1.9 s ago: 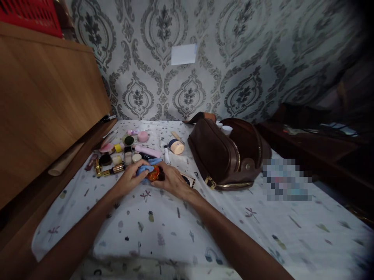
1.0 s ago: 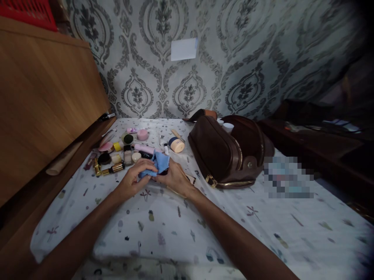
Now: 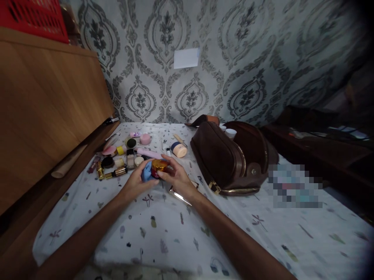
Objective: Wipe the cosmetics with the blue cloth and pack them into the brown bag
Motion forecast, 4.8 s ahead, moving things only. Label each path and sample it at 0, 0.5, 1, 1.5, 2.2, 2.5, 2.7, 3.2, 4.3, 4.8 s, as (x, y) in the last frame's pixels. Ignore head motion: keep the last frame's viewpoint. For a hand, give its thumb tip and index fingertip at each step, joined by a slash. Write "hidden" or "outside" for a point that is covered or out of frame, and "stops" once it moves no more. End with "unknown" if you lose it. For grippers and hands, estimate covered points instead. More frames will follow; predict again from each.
blue cloth: (147, 171) (144, 167) (151, 169) (146, 168) (145, 168) (144, 168) (144, 168) (162, 177) (154, 170) (154, 170)
red jar with gold lid: (160, 168) (158, 170) (157, 174) (155, 173) (154, 172) (158, 167) (162, 166) (195, 162) (222, 154) (222, 156)
left hand: (159, 179)/(155, 160) (153, 172)/(150, 160) (159, 182)/(156, 163) (156, 183)/(154, 166) unknown
right hand: (157, 172)/(159, 157) (159, 169)/(157, 161) (156, 177)/(158, 168) (154, 182)/(156, 166) (157, 178)/(153, 165) (168, 174)/(160, 163) (165, 175)/(167, 157) (217, 170)/(218, 152) (234, 164)/(228, 157) unknown

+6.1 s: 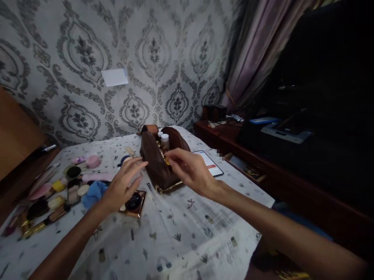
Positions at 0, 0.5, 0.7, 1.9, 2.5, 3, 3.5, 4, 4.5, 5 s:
blue cloth: (95, 194) (95, 194) (95, 194) (95, 194) (95, 194) (95, 194) (95, 194) (95, 194) (80, 191) (97, 194)
pink tube with silver cap: (98, 177) (98, 177) (98, 177) (98, 177) (99, 181) (101, 180) (99, 186) (95, 191) (94, 204) (95, 221)
left hand: (140, 176)/(148, 165) (108, 201)/(114, 200) (109, 204)/(116, 203) (87, 179)/(97, 170) (87, 183)/(95, 178) (91, 185)/(93, 181) (95, 190)/(96, 181) (87, 195)/(88, 181) (74, 197)/(72, 201) (97, 183)/(94, 192)
right hand: (169, 161)/(163, 160) (121, 211)/(122, 191) (121, 211)/(121, 194) (127, 205)/(124, 193) (127, 206)/(125, 192) (128, 205)/(126, 193) (123, 195)/(117, 190) (99, 198)/(102, 194) (98, 195)/(103, 194) (87, 220)/(101, 216)

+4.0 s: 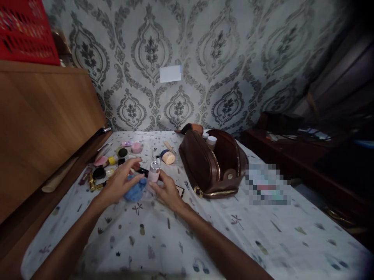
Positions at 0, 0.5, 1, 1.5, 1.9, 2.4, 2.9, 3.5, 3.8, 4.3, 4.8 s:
blue cloth: (136, 190) (137, 170) (149, 178) (140, 177) (141, 175) (140, 177) (145, 175) (152, 173) (151, 179) (148, 181) (148, 182)
pink tube with silver cap: (154, 174) (157, 186) (158, 201) (149, 206) (150, 199) (144, 206) (143, 197) (145, 190) (153, 181) (150, 184) (153, 181)
left hand: (142, 175)/(142, 163) (133, 174)/(130, 176) (151, 167)/(147, 175) (141, 166)/(138, 175) (137, 165)/(142, 171) (142, 166)/(135, 178) unknown
right hand: (149, 181)/(150, 178) (154, 178)/(152, 178) (143, 196)/(151, 197) (146, 187)/(140, 198) (150, 182)/(144, 195) (141, 195)/(139, 196) (144, 189)/(145, 184) (150, 182)/(154, 175) (155, 177)/(161, 172) (163, 168)/(163, 167) (159, 174)/(161, 171)

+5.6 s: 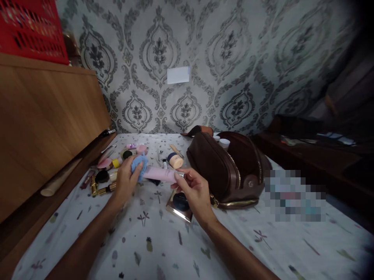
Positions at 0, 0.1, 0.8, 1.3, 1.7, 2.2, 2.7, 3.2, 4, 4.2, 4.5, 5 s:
blue cloth: (139, 166) (159, 173) (152, 174) (149, 177) (173, 164) (212, 145) (183, 168) (167, 183) (167, 191) stops
pink tube with silver cap: (160, 174) (168, 178) (166, 173) (178, 172) (203, 155) (267, 132) (270, 132) (247, 152) (237, 153) (236, 155) (237, 151) (238, 152)
left hand: (143, 163)/(145, 159) (160, 180)/(163, 165) (142, 178)/(152, 166) (156, 176)/(149, 179) unknown
right hand: (174, 173)/(175, 172) (173, 174)/(174, 175) (179, 169)/(179, 175) (195, 171)/(192, 164) (244, 154)/(231, 148) (313, 119)/(297, 116) (299, 113)/(293, 118) (249, 142)/(250, 141) (236, 144)/(238, 141) (235, 144)/(238, 142) (238, 138)/(235, 137) (242, 139)/(245, 128)

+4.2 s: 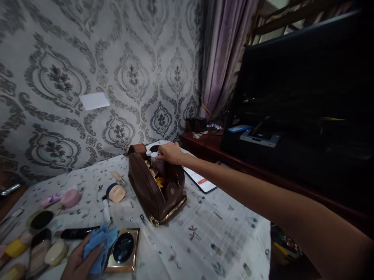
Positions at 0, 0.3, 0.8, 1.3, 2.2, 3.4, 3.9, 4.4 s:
blue cloth: (100, 246) (101, 244) (100, 246) (99, 245) (43, 247) (76, 261) (63, 277) (70, 262)
black tube with silver cap: (77, 233) (77, 233) (77, 233) (77, 233) (77, 233) (74, 246) (83, 248) (93, 236)
left hand: (104, 239)/(104, 232) (103, 240)/(99, 232) (104, 240)/(102, 233) (107, 241)/(104, 228) (35, 239)/(44, 233) (74, 247)/(83, 234) (66, 247)/(70, 237) (71, 251)/(64, 234)
right hand: (156, 158)/(159, 154) (156, 153)/(155, 151) (160, 151)/(160, 141) (158, 150)/(157, 149) (104, 263)/(107, 237) (105, 247)/(97, 238) (110, 248)/(104, 238) (109, 252)/(106, 241)

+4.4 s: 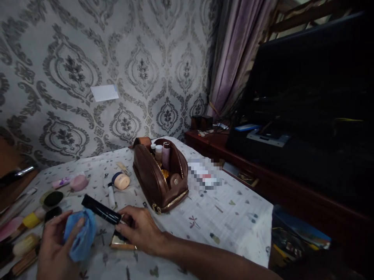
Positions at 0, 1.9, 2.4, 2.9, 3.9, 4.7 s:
blue cloth: (81, 233) hidden (106, 230) (77, 222) (106, 231) (87, 225)
black tube with silver cap: (103, 212) (99, 225) (109, 227) (97, 224) (108, 228) (99, 228)
right hand: (116, 230)/(113, 220) (106, 230)/(115, 222) (108, 229)/(116, 224) (109, 224)/(115, 219) (107, 232)/(111, 226) (108, 227)/(112, 223)

